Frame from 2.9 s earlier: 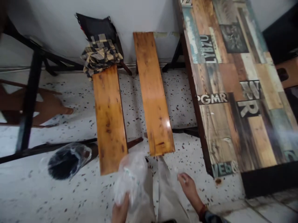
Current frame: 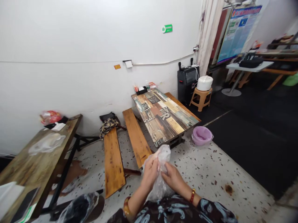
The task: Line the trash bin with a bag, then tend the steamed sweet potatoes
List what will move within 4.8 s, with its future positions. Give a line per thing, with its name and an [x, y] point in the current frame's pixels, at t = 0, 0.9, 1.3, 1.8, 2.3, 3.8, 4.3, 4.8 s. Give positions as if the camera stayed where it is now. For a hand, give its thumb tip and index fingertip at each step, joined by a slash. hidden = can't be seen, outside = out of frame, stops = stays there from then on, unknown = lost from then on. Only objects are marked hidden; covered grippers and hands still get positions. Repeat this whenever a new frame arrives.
translucent white plastic bag: [159, 173] [135, 158] [143, 154] [190, 167] [222, 151] [136, 166] [126, 183] [132, 186]
left hand: [160, 156]/[163, 154] [127, 155]/[131, 154] [129, 153]/[132, 147] unknown
right hand: [162, 172]/[159, 169] [140, 154]/[142, 153] [162, 148]/[164, 147] [180, 156]/[177, 164] [223, 155]/[216, 147] unknown

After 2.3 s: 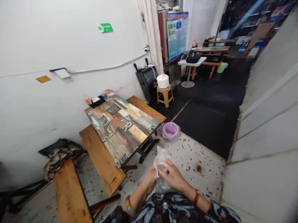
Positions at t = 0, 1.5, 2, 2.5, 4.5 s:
translucent white plastic bag: [161, 168] outside outside outside hidden
left hand: [163, 162]/[166, 162] outside outside outside unknown

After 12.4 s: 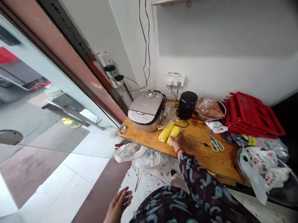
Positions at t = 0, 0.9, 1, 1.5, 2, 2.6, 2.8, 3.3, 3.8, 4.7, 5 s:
yellow corn cob: [174, 134] [179, 135] [178, 137] [174, 140] [176, 142] [177, 150] [176, 150] [175, 151] [176, 153] [176, 151] [178, 154]
left hand: [126, 190]/[130, 188] [181, 128]/[174, 120] [182, 130]/[172, 121] [175, 136]/[163, 119] [179, 134]/[168, 121] [182, 137]/[170, 126] [182, 137]/[168, 127] [181, 139]/[167, 126] [186, 145]/[169, 130] [186, 143]/[170, 130] [183, 143]/[171, 129]

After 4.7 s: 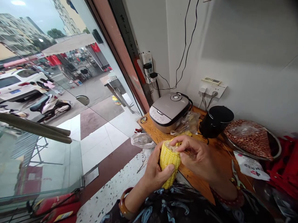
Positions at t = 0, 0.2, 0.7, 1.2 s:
yellow corn cob: [169, 164] [170, 167] [170, 173] [170, 171]
left hand: [173, 165]/[169, 143] [170, 163]/[170, 143] [170, 169]/[171, 147] [172, 169]/[169, 147]

